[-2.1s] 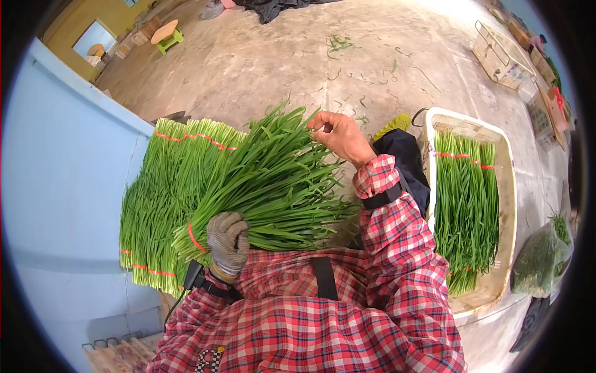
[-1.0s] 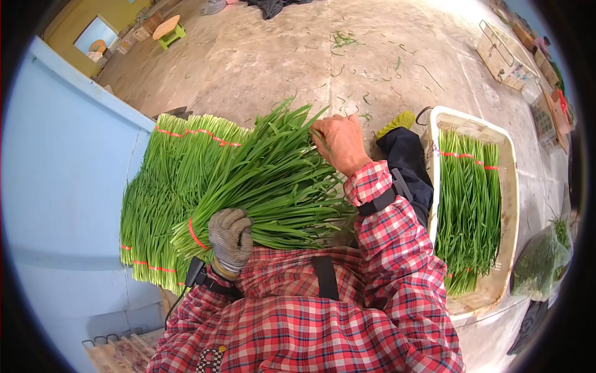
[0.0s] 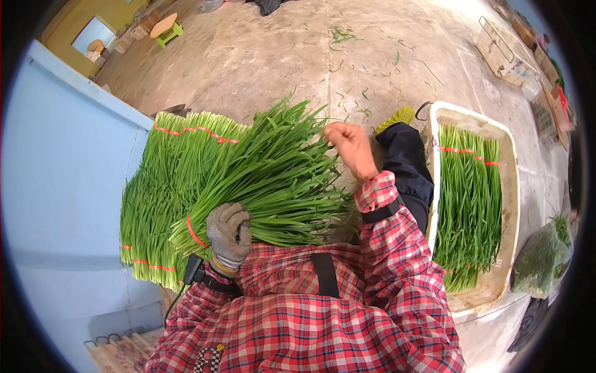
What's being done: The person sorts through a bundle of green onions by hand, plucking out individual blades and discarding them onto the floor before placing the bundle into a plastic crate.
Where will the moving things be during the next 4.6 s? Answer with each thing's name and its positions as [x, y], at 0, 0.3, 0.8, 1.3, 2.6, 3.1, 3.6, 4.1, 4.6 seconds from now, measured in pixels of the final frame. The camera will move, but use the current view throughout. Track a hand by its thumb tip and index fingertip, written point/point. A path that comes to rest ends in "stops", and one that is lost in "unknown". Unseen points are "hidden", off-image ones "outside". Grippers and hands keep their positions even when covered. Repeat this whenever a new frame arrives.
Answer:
green onion bundle with red band: [255, 184] [252, 184] [251, 183] [249, 182] [241, 187] [239, 187] [241, 189] [241, 193] [263, 188]
left hand: [244, 223]/[247, 216] [245, 222]/[247, 215] [246, 221]/[248, 215] [245, 220]/[246, 212] [245, 220]/[244, 213] [245, 222]/[244, 215] [246, 222]/[245, 213] [198, 200]/[190, 183] [249, 175]/[237, 162]
right hand: [326, 135]/[320, 130] [317, 146]/[311, 133] [310, 146]/[306, 146] [310, 158]/[311, 144] [292, 108]/[286, 108] [321, 87]/[316, 79] [288, 134]/[283, 128] [283, 133]/[282, 128] [364, 112]/[374, 90]

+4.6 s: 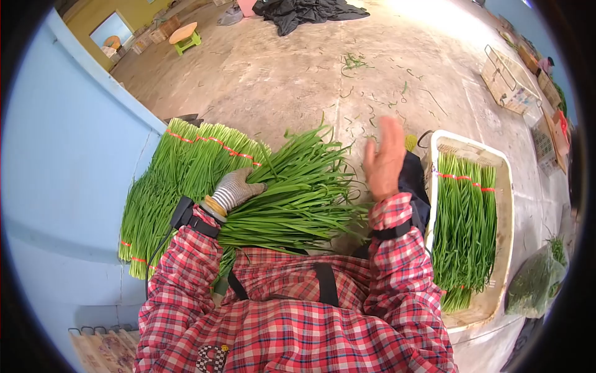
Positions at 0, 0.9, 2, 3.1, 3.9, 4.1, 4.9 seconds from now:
green onion bundle with red band: [275, 200] [276, 203] [270, 199] [237, 75] [367, 207] [431, 259] [498, 261]
left hand: [264, 187]/[252, 174] [248, 168]/[252, 161] [217, 230]/[217, 217] [162, 67]/[178, 59] [368, 154]/[385, 156] [435, 204]/[451, 198] [252, 159]/[255, 156]
right hand: [373, 139]/[383, 120] [288, 242]/[274, 222] [305, 231]/[305, 197] [376, 210]/[365, 200] [450, 192]/[393, 174] [477, 239]/[445, 246] [482, 291]/[505, 274]

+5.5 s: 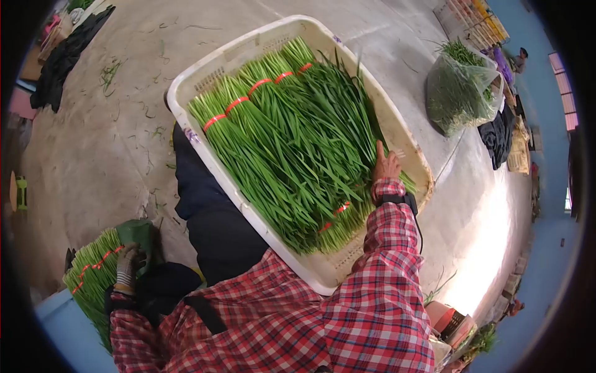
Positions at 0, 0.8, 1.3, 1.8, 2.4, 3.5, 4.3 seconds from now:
green onion bundle with red band: hidden hidden hidden [173, 358] [175, 360] [175, 365] [139, 235]
left hand: [133, 250]/[136, 244] [148, 261]/[147, 253] [149, 336]/[144, 331] [231, 346]/[230, 345] outside outside [135, 289]/[123, 271]
right hand: [384, 163]/[379, 140] [331, 112]/[349, 99] [338, 99]/[342, 85] [228, 155]/[225, 144] [232, 155]/[226, 139] [221, 177]/[210, 166] [175, 273]/[157, 250]

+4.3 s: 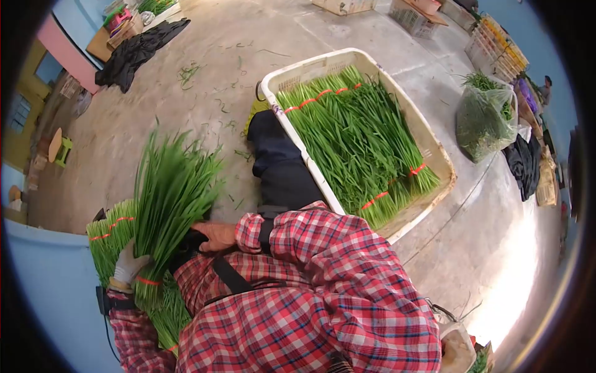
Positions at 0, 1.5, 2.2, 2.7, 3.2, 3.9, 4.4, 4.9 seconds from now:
green onion bundle with red band: [168, 214] [153, 228] [151, 228] [153, 229] [154, 230] [148, 231] [152, 232] [158, 221]
left hand: [148, 259]/[140, 238] [132, 252]/[129, 246] [133, 253]/[128, 246] [134, 255]/[129, 248] [132, 254]/[130, 249] [131, 257]/[126, 251] [130, 260]/[124, 254] [151, 249]/[136, 232]
right hand: [202, 250]/[188, 223] [187, 250]/[160, 241] [169, 222]/[157, 213] [171, 227]/[166, 221] [152, 196]/[151, 200] [153, 257]/[133, 241] [174, 260]/[151, 242] [183, 243]/[170, 235]

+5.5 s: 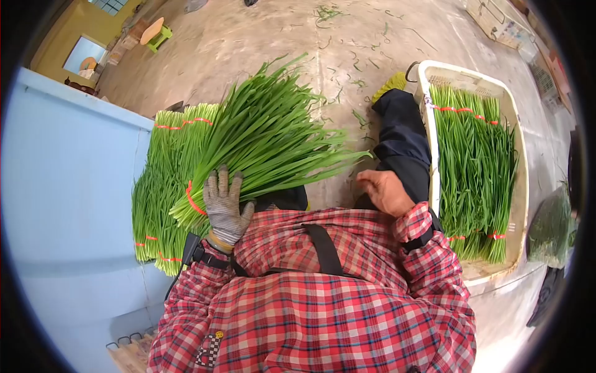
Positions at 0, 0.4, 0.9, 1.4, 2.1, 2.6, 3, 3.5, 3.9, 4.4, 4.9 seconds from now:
green onion bundle with red band: [253, 154] [245, 154] [239, 154] [239, 157] [238, 160] [246, 158] [254, 161] [247, 153] [239, 161] [237, 163] [237, 172]
left hand: [251, 203]/[237, 173] [251, 206]/[237, 175] [250, 207]/[237, 177] [248, 212]/[237, 185] [250, 211]/[239, 185] [239, 213]/[235, 193] [245, 145]/[223, 113] [218, 125]/[218, 120] [197, 118]/[206, 119] [196, 120]/[206, 116] [217, 214]/[192, 166]
right hand: [364, 186]/[358, 180] [324, 133]/[317, 123] [270, 129]/[271, 124] [302, 75]/[301, 74] [277, 79]/[273, 76] [248, 175]/[244, 152] [265, 201]/[255, 175] [253, 200]/[239, 166] [262, 214]/[244, 181] [276, 197]/[248, 180] [276, 195]/[249, 179]

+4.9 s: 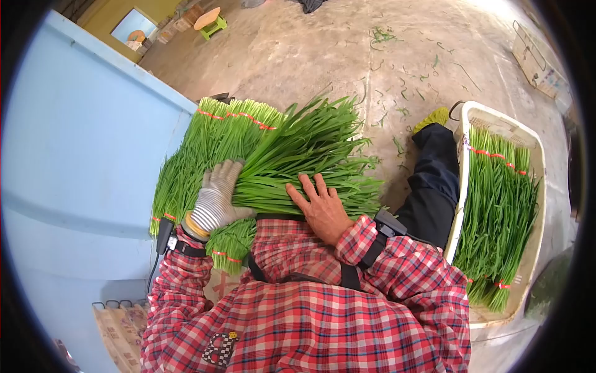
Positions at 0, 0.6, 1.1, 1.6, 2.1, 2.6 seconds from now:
green onion bundle with red band: [279, 175] [253, 146] [385, 141] [550, 204] [517, 239] [515, 241]
left hand: [251, 211]/[237, 159] [234, 167]/[256, 162] [375, 171]/[393, 158] [497, 199]/[504, 176] [406, 199]/[407, 197] [401, 200]/[401, 198]
right hand: [311, 205]/[290, 185] [302, 230]/[296, 212] [406, 161]/[414, 135] [550, 224]/[570, 189] [495, 268]/[512, 245] [492, 270]/[509, 248]

